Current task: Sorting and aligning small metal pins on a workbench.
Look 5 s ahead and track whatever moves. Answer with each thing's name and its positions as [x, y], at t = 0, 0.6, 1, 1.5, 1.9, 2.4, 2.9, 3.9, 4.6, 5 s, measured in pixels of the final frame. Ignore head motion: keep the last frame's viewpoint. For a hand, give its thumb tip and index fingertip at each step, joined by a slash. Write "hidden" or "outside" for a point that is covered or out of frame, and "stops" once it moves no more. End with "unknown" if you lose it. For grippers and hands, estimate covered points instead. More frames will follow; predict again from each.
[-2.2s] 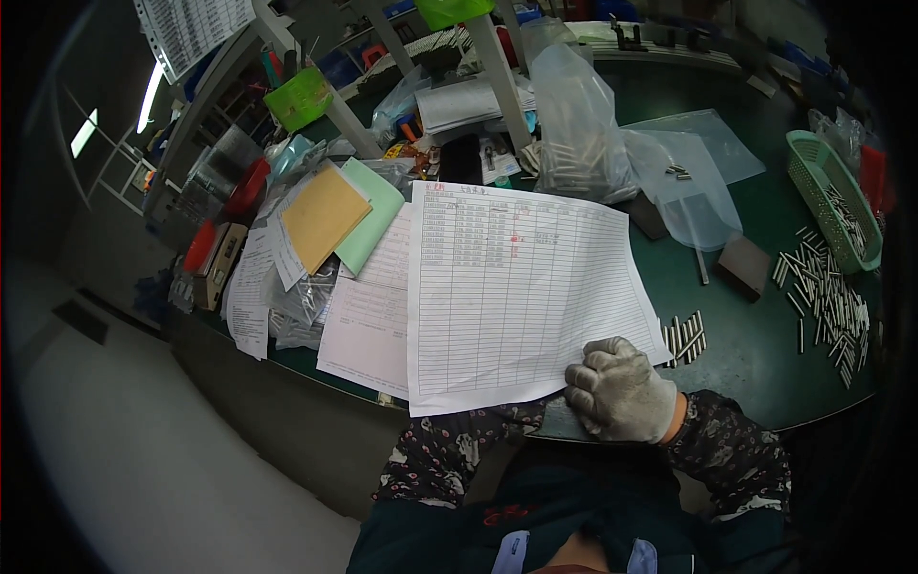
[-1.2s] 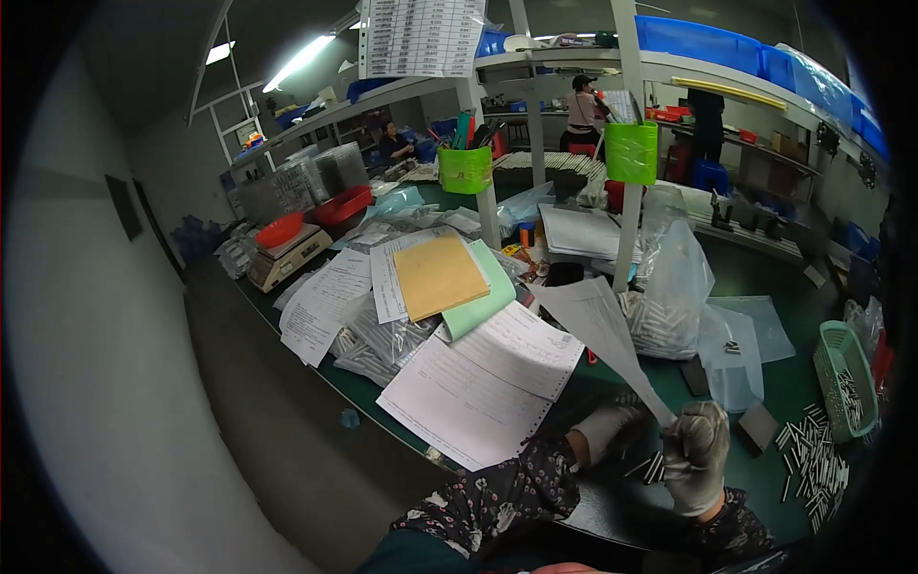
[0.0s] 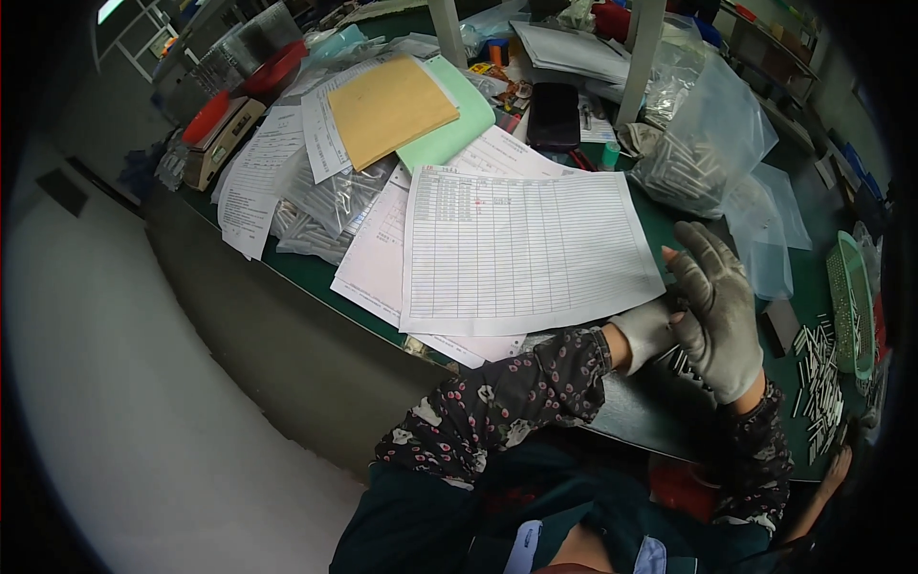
bundle of metal pins: [676, 296] [702, 334] [703, 338] hidden hidden hidden hidden hidden hidden hidden
left hand: [684, 334]/[695, 314] [711, 368]/[718, 330] [697, 375]/[710, 291] [693, 370]/[717, 328] [693, 390]/[720, 331] [695, 400]/[727, 327] [704, 402]/[731, 345] [705, 408]/[734, 366] [699, 409]/[724, 324] [692, 415]/[719, 328]
right hand: [667, 311]/[675, 276] [756, 296]/[734, 283] [677, 351]/[706, 315] [685, 345]/[698, 336] [687, 346]/[695, 342] [676, 361]/[692, 347] [691, 360]/[702, 367] [695, 359]/[710, 374] [693, 360]/[704, 369] [694, 361]/[704, 366]

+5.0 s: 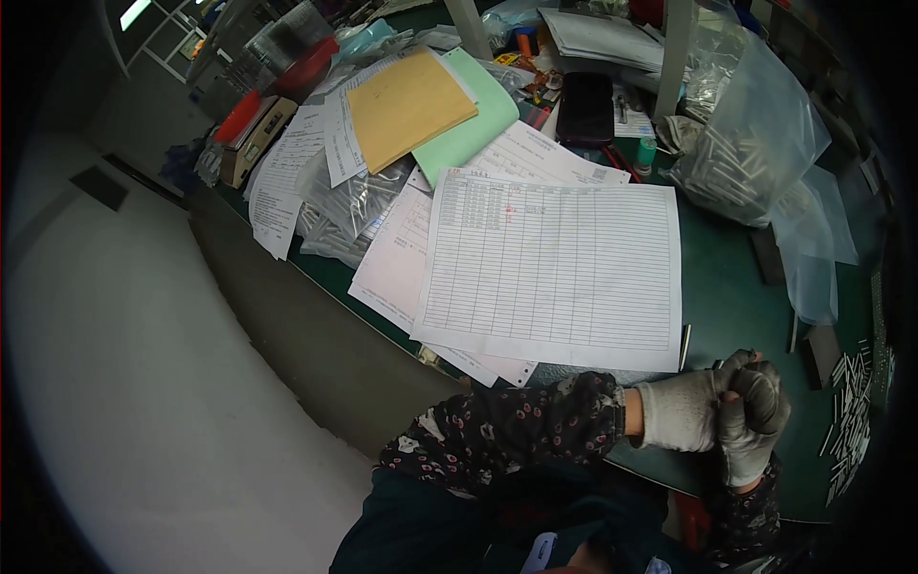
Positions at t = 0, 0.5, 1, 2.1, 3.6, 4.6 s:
left hand: [716, 445]/[755, 353] [717, 444]/[756, 360] [716, 447]/[757, 366] [728, 437]/[758, 381] [728, 437]/[742, 418] [729, 434]/[742, 413]

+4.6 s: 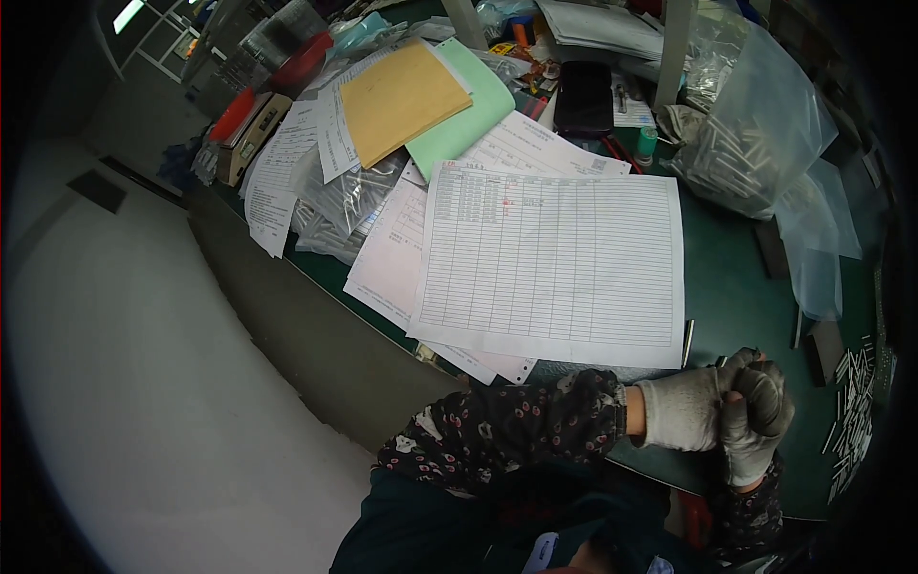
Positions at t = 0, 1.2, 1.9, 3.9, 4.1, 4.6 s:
bundle of metal pins: hidden [741, 385] [724, 426] [739, 393] [739, 387] [734, 381]
left hand: [732, 432]/[744, 411] [722, 446]/[760, 351] [713, 452]/[725, 438] [732, 412]/[741, 391] [735, 405]/[739, 387] [738, 409]/[750, 374]
right hand: [722, 394]/[733, 396] [729, 397]/[743, 406] [698, 422]/[723, 411] [745, 278]/[752, 277] [755, 274]/[763, 278] [775, 340]/[780, 350]

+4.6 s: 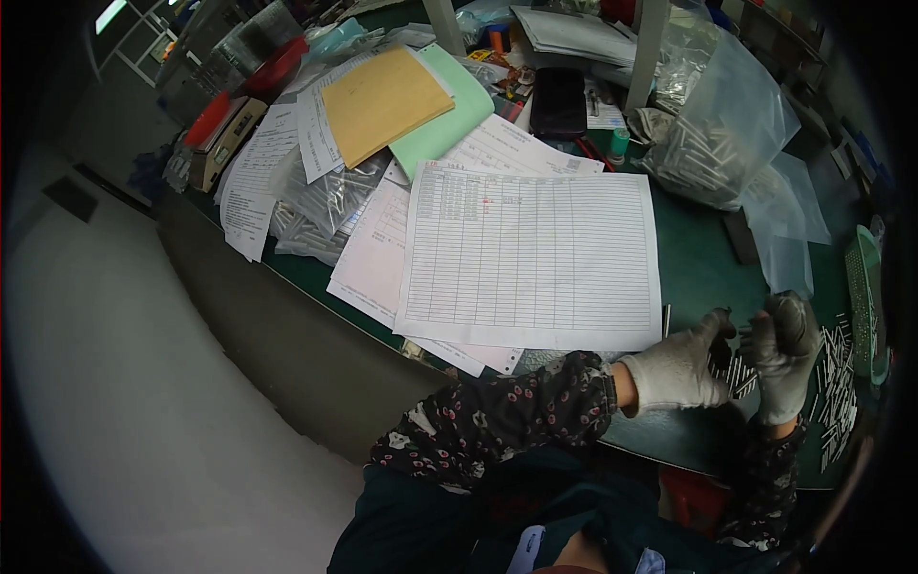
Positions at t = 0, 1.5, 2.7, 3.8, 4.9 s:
bundle of metal pins: [716, 362] [706, 397] [662, 288] [724, 330] [756, 314]
left hand: [722, 386]/[730, 354] [697, 427]/[718, 404] [664, 315]/[679, 279] [723, 371]/[721, 270] [758, 335]/[769, 287]
right hand: [752, 319]/[757, 328] [731, 368]/[703, 368] [702, 325]/[708, 314] [758, 290]/[744, 297] [774, 282]/[764, 287]

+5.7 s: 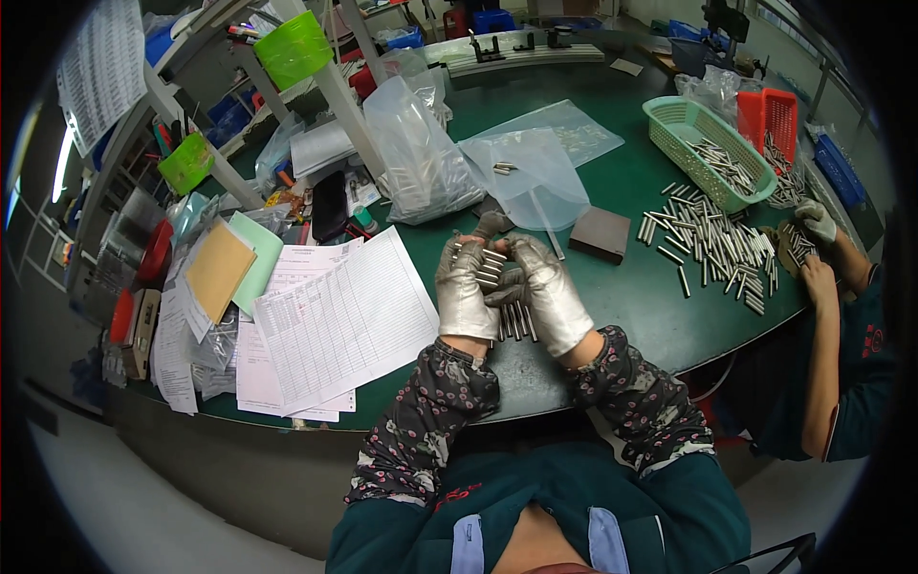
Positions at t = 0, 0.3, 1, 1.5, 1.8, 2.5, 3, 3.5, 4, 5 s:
bundle of metal pins: [491, 268] [497, 270] [492, 258] [516, 270] [521, 273] [507, 274] [481, 246] [446, 210] [471, 195] [513, 172]
dark sanding block: [600, 234] [600, 234] [594, 232] [577, 199] [578, 204] [558, 238] [528, 278] [593, 245] [600, 245] [615, 244]
left hand: [471, 242]/[471, 242] [525, 268]/[511, 250] [520, 269]/[509, 256] [534, 287]/[528, 268] [534, 292]/[524, 268] [534, 290]/[522, 268] [534, 290]/[524, 257] [485, 223]/[473, 216] [523, 180]/[524, 178] [452, 357]/[442, 321]
right hand: [519, 240]/[496, 247] [534, 236]/[499, 234] [589, 245]/[604, 200] [570, 222]/[566, 176] [554, 253]/[545, 205] [551, 276]/[540, 233] [522, 327]/[506, 262] [586, 264]/[591, 223] [583, 272]/[588, 242] [557, 321]/[550, 309]

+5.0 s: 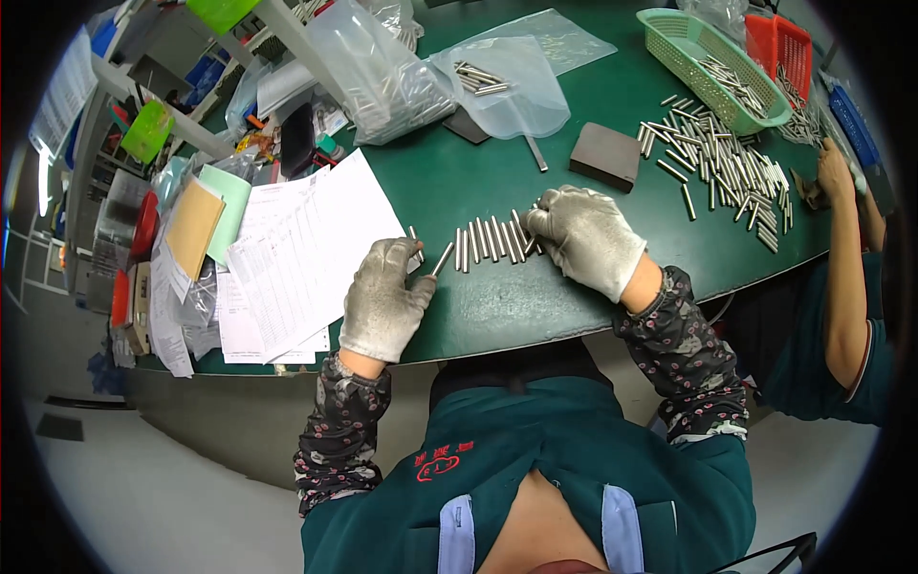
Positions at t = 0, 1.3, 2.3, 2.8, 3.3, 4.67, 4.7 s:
row of metal pins: [496, 240] [530, 234] [546, 279] [541, 277] [536, 277] [564, 281] [564, 281]
single metal pin: hidden hidden [572, 271] [587, 263] [593, 272] hidden hidden
left hand: [427, 285]/[413, 245] [537, 269]/[520, 207] [545, 311]/[541, 254] [537, 309]/[528, 249] [532, 307]/[525, 250] [518, 284]/[518, 247] [508, 282]/[503, 242]
right hand: [541, 240]/[533, 226] [565, 221]/[541, 197] [577, 292]/[570, 248] [621, 261]/[598, 250] [611, 263]/[593, 251] [581, 303]/[562, 256] [578, 305]/[560, 253]

